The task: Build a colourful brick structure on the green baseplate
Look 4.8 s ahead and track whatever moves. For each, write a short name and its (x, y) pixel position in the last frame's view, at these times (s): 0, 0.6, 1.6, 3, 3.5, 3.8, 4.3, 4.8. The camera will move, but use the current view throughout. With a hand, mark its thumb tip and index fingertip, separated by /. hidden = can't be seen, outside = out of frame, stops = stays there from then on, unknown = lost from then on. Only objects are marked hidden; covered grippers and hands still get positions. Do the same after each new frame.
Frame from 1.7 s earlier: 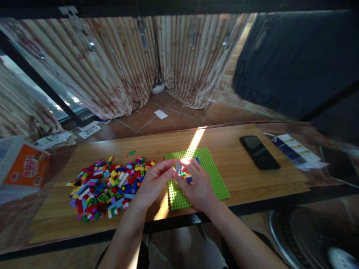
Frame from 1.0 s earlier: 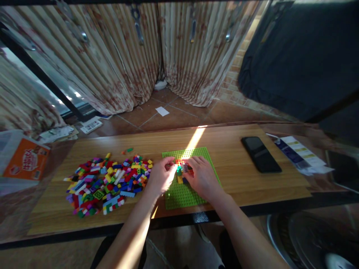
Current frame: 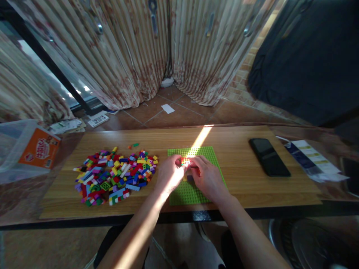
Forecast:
small lavender brick: hidden hidden hidden hidden (175, 160) (185, 158) (192, 161) (189, 164)
left hand: (186, 166)/(183, 159) (188, 164)/(181, 159) (191, 160)/(183, 161) (133, 154)/(134, 152) (173, 159)/(173, 153) (180, 159)/(180, 156) (180, 161)/(179, 158) (181, 163)/(181, 160)
right hand: (194, 169)/(186, 162) (196, 167)/(187, 162) (207, 159)/(201, 156) (194, 158)/(189, 157) (176, 167)/(176, 160) (186, 161)/(182, 157) (194, 162)/(189, 159) (192, 163)/(188, 165)

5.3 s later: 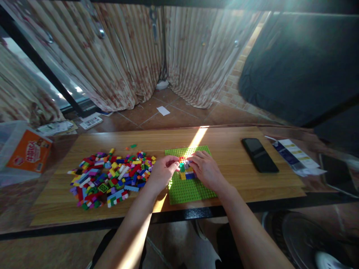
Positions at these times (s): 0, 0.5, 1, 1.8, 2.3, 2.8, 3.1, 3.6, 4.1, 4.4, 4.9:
left hand: (179, 164)/(181, 161) (180, 165)/(181, 162) (181, 166)/(182, 163) (189, 171)/(190, 158) (190, 171)/(190, 161) (188, 171)/(187, 156) (183, 167)/(180, 152) (183, 169)/(181, 152) (184, 170)/(181, 153) (184, 170)/(180, 153) (104, 161)/(106, 156)
right hand: (190, 162)/(185, 163) (189, 162)/(183, 165) (188, 163)/(184, 166) (198, 158)/(193, 156) (197, 158)/(193, 156) (198, 155)/(194, 154) (200, 155)/(197, 153) (197, 158)/(195, 153) (196, 160)/(196, 153) (196, 160)/(196, 152) (195, 157)/(197, 153)

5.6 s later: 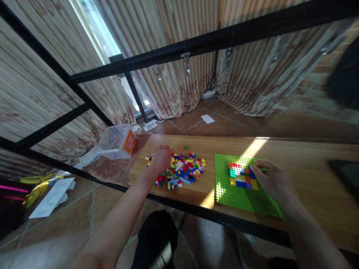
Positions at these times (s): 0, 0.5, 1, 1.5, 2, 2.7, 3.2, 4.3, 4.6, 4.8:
small blue brick: hidden hidden (209, 159) (243, 170) (266, 168) (252, 173) (244, 171) stops
left hand: (171, 157)/(175, 154) (174, 158)/(177, 158) (209, 162)/(211, 161) (242, 176)/(242, 173) (228, 169)/(227, 166) (230, 176)/(229, 166) (232, 179)/(235, 168) (232, 182)/(240, 170) stops
right hand: (252, 167)/(253, 163) (252, 165)/(252, 162) (250, 162)/(244, 159) (246, 176)/(241, 173) (270, 172)/(262, 168) (255, 176)/(248, 172) (247, 174)/(243, 173) (248, 169)/(252, 172) stops

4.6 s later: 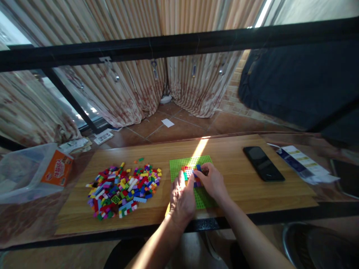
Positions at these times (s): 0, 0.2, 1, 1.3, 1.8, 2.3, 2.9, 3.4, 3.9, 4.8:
small lime green brick: hidden hidden hidden hidden hidden hidden hidden hidden (159, 181) (170, 179)
small orange brick: hidden hidden hidden hidden hidden hidden hidden hidden (157, 179) (167, 178)
left hand: (188, 187)/(192, 174) (188, 188)/(192, 174) (148, 176)/(151, 167) (129, 181)/(135, 175) (116, 187)/(121, 181) (109, 202)/(114, 193) (115, 202)/(118, 196) (127, 189)/(129, 178) (158, 179)/(162, 179) (171, 181)/(173, 184)
right hand: (196, 171)/(200, 172) (196, 171)/(200, 170) (200, 162)/(198, 164) (196, 164)/(195, 166) (189, 165)/(189, 167) (186, 167)/(187, 167) (187, 168)/(187, 168) (176, 174)/(173, 172) (159, 185)/(158, 179) (168, 181)/(167, 180)

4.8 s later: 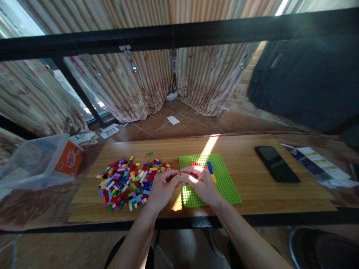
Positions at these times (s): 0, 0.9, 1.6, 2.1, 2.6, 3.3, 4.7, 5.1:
small lime green brick: (182, 173) (220, 165) (214, 172) stops
small orange brick: (179, 173) (171, 176) (179, 176) stops
left hand: (183, 175)/(185, 179) (170, 178)/(171, 179) (169, 179)/(171, 173) (170, 177)/(170, 172) (169, 175)/(170, 172) (170, 175)/(171, 173) (174, 175)/(176, 174) (173, 173)/(174, 172)
right hand: (181, 175)/(178, 174) (218, 165)/(219, 162) (216, 173)/(212, 169) (215, 171)/(214, 170) (213, 170)/(211, 171) (212, 169)/(213, 168) (209, 164)/(215, 174) (209, 165)/(214, 174)

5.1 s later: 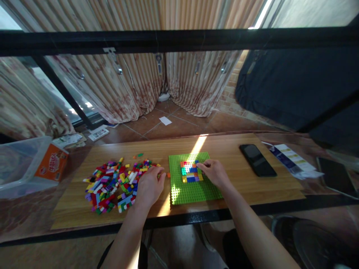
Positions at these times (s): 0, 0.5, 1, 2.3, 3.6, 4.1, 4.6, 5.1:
long light blue brick: hidden hidden hidden hidden (136, 177) (148, 173) (150, 174) (152, 175)
left hand: (163, 173)/(164, 172) (148, 168)/(149, 166) (134, 170)/(139, 166) (100, 176)/(105, 173) (126, 179)/(131, 173) (147, 176)/(149, 180) (149, 172)/(154, 179) (146, 172)/(151, 180)
right hand: (197, 163)/(202, 172) (199, 158)/(201, 169) (173, 173)/(173, 176) (135, 202)/(131, 202) (141, 179)/(138, 186) (151, 169)/(152, 176) (153, 168)/(154, 180) (153, 168)/(154, 180)

